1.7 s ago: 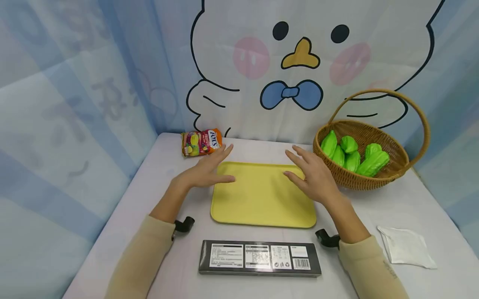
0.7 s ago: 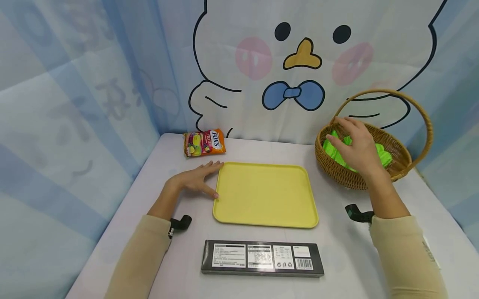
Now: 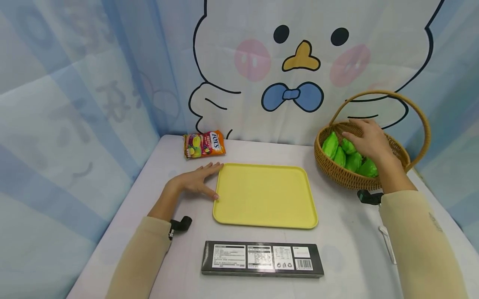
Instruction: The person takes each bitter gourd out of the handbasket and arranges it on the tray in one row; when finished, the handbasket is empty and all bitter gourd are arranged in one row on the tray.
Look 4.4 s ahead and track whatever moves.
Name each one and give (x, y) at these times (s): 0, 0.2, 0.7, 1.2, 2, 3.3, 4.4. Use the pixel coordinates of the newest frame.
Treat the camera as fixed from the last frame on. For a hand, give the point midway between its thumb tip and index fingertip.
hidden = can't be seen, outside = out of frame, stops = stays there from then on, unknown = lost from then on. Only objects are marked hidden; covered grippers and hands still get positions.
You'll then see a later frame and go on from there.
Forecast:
green bitter gourd: (349, 146) (349, 146) (349, 146) (349, 148) (351, 142) (286, 145) (244, 175)
right hand: (346, 125) (345, 127) (344, 139) (344, 143) (346, 138) (285, 146) (242, 176)

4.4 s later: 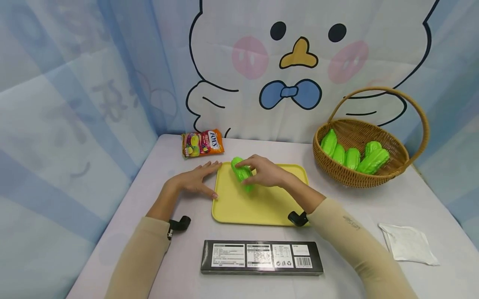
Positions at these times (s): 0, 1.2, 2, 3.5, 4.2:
green bitter gourd: (242, 174) (233, 186) stops
right hand: (240, 175) (231, 181) (228, 183) (270, 140) (308, 126)

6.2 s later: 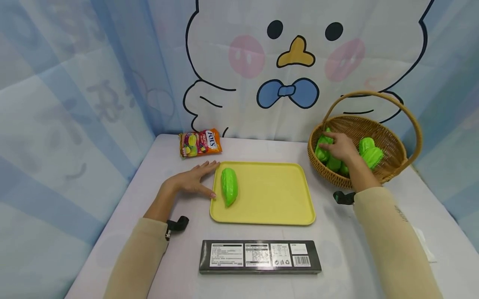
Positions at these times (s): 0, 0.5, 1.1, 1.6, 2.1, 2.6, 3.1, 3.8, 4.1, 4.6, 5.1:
green bitter gourd: (323, 146) (322, 148) (325, 146) (327, 136) (327, 133) (327, 127) (310, 123) (268, 149) (258, 160) (248, 176) (245, 185)
right hand: (321, 139) (318, 144) (319, 140) (327, 126) (325, 124) (325, 121) (308, 119) (264, 150) (253, 161) (244, 175) (240, 181)

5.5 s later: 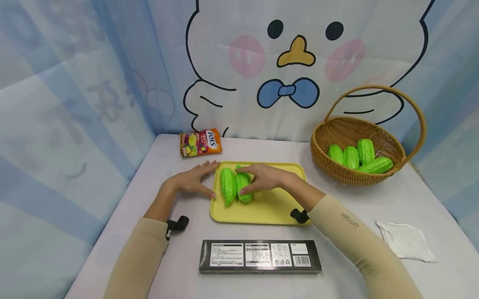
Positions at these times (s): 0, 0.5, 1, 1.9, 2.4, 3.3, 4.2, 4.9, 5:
right hand: (238, 181) (237, 182) (236, 182) (249, 165) (271, 145) (316, 125) (350, 123) (363, 136) (366, 139)

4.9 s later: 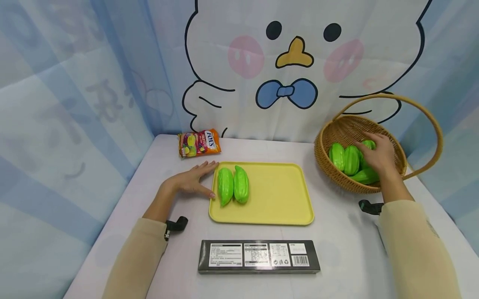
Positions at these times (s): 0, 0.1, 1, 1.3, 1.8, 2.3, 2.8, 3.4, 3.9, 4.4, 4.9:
green bitter gourd: (367, 153) (367, 153) (364, 159) (363, 159) (363, 150) (356, 140) (346, 138) (338, 134) (331, 126) (300, 136) (276, 153)
right hand: (361, 137) (364, 139) (360, 149) (360, 150) (362, 140) (355, 132) (346, 130) (337, 129) (331, 120) (299, 133) (275, 150)

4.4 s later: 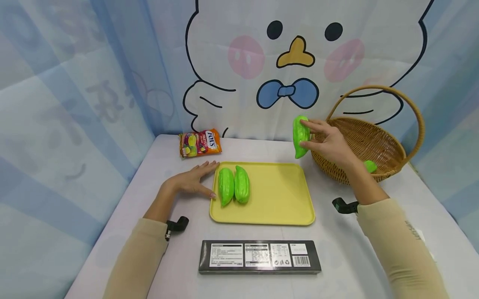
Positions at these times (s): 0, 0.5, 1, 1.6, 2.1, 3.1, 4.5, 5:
green bitter gourd: (301, 136) (277, 153) (267, 168) (262, 181) (258, 183) stops
right hand: (300, 133) (276, 150) (265, 163) (257, 176) (255, 177) (254, 178) (294, 136) (320, 127)

